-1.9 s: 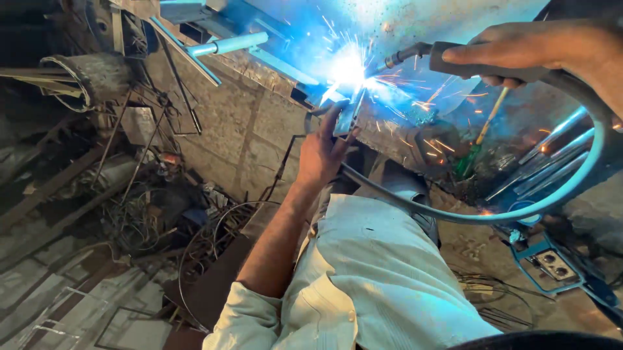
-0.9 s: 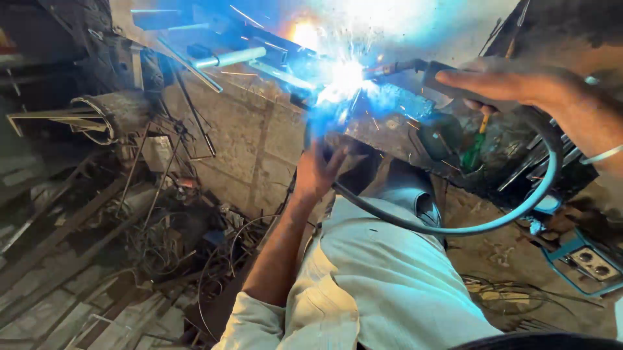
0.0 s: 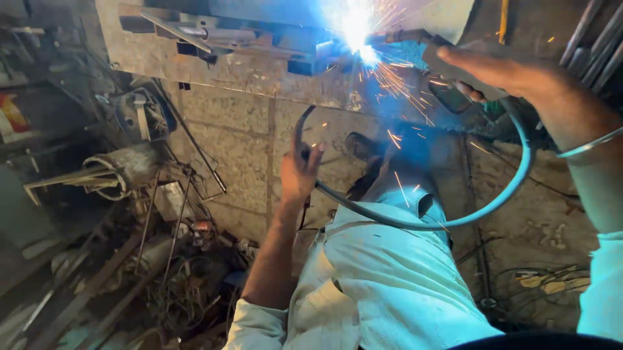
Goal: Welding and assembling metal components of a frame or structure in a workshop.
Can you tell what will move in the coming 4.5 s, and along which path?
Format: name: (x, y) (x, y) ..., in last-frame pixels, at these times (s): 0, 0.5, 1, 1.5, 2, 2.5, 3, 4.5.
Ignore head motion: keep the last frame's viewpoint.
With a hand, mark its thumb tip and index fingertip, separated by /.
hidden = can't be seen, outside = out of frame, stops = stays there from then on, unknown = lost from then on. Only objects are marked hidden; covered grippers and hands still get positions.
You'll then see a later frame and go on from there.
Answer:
black MIG welding torch with cable: (440, 54) (429, 80) (428, 86) (421, 93) (421, 96) (416, 97) (415, 98) (406, 99)
left hand: (322, 146)/(298, 117) (302, 161)/(281, 136) (300, 168)/(281, 142) (299, 176)/(280, 150) (301, 180)/(283, 153) (298, 180)/(280, 155) (299, 181)/(281, 155) (296, 176)/(278, 151)
right hand: (445, 54)/(451, 79) (436, 80)/(437, 106) (425, 93)/(426, 114) (421, 101)/(428, 127) (416, 105)/(426, 134) (414, 108)/(421, 130) (412, 107)/(421, 129) (404, 110)/(417, 125)

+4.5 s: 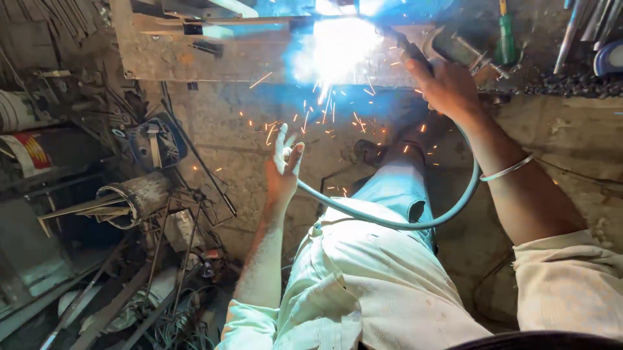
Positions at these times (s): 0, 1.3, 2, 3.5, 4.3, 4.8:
black MIG welding torch with cable: (411, 52) hidden (331, 94) (321, 72) stops
left hand: (303, 145)/(283, 124) (306, 93)/(309, 82) (313, 87)/(309, 72) (312, 60)/(317, 62) (310, 77)/(316, 77) (306, 72)/(314, 68)

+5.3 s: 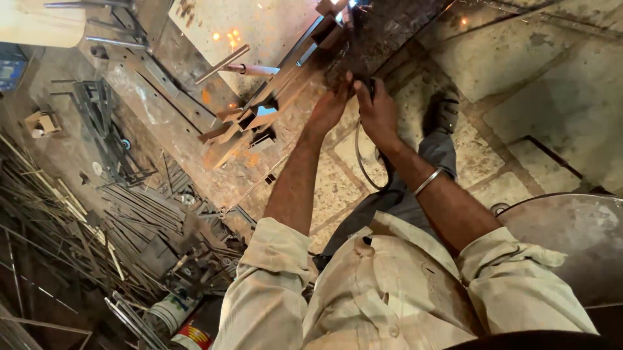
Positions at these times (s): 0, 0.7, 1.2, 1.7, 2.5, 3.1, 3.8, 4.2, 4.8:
left hand: (348, 76)/(352, 77) (356, 76)/(353, 86) (351, 75)/(350, 80) (350, 77)/(353, 76) (353, 80)/(345, 89) (352, 79)/(355, 78) stops

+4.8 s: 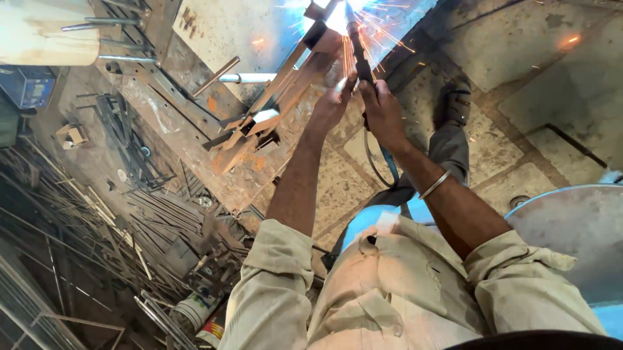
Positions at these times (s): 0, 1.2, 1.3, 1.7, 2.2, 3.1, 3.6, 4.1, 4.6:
black MIG welding torch with cable: (362, 66) (360, 69) (361, 69) (364, 67) (364, 68) (374, 65) (373, 66) (433, 77) (282, 189)
left hand: (352, 78)/(353, 74) (350, 79)/(350, 79) (351, 80)/(349, 80) (355, 77)/(360, 76) (354, 79)/(357, 81) (364, 77)/(346, 78) (364, 78)/(363, 77) (364, 102)/(356, 90) (231, 189)/(235, 156)
right hand: (364, 82)/(365, 92) (361, 85)/(363, 94) (362, 85)/(364, 95) (363, 85)/(365, 93) (364, 84)/(366, 92) (377, 80)/(375, 94) (374, 79)/(374, 93) (429, 99)/(424, 99) (297, 208)/(303, 188)

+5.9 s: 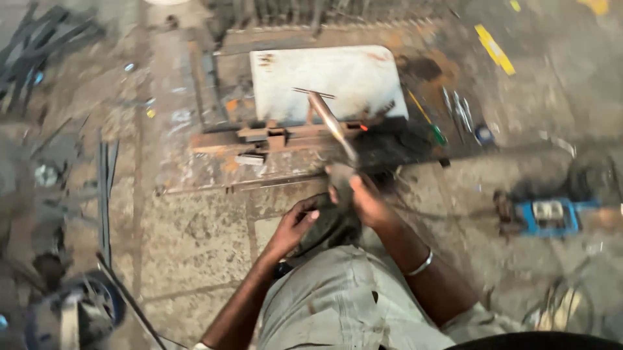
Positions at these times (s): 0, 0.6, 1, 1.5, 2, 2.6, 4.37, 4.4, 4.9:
black MIG welding torch with cable: (345, 169) (337, 176) (327, 185) (285, 214) (296, 165) (290, 176) (283, 193) (284, 193) (259, 192)
long screwdriver with green handle and yellow shaft: (426, 117) (426, 117) (418, 110) (422, 104) (424, 106) (370, 121) (345, 154) (345, 154) (452, 66)
left hand: (319, 216)/(317, 203) (345, 194)/(335, 198) (344, 195)/(328, 202) (293, 220)/(289, 226) (283, 165)/(303, 174) (277, 174)/(297, 184) (286, 201)/(287, 205) (284, 202)/(286, 205) (269, 191)/(258, 202)
right hand: (356, 179)/(330, 175) (441, 156)/(430, 157) (418, 120)/(425, 120) (418, 111)/(419, 109) (422, 108)/(418, 94) (373, 128)/(356, 124) (348, 153)/(342, 144) (350, 151)/(343, 141) (434, 91)/(438, 89)

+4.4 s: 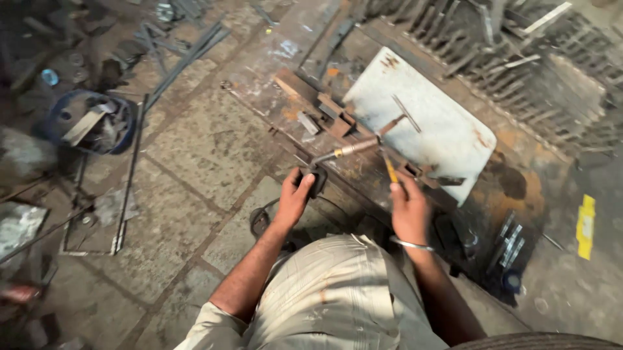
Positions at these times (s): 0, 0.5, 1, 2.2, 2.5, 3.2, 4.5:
black MIG welding torch with cable: (316, 169) (300, 149) (302, 153) (332, 170) (331, 171) (344, 148) (370, 179)
long screwdriver with green handle and yellow shaft: (394, 181) (554, 193) (500, 158) (476, 211) (481, 216) (537, 224) (500, 205)
left hand: (310, 175)/(309, 179) (309, 155)/(293, 156) (318, 163)/(300, 160) (327, 157)/(336, 170) (327, 161)/(333, 176) (341, 153)/(340, 159) (374, 186)/(362, 181)
right hand: (400, 183)/(401, 171) (516, 199)/(521, 201) (458, 154)/(461, 155) (474, 217)/(477, 205) (476, 220)/(477, 208) (527, 222)/(527, 211) (486, 202)/(502, 196)

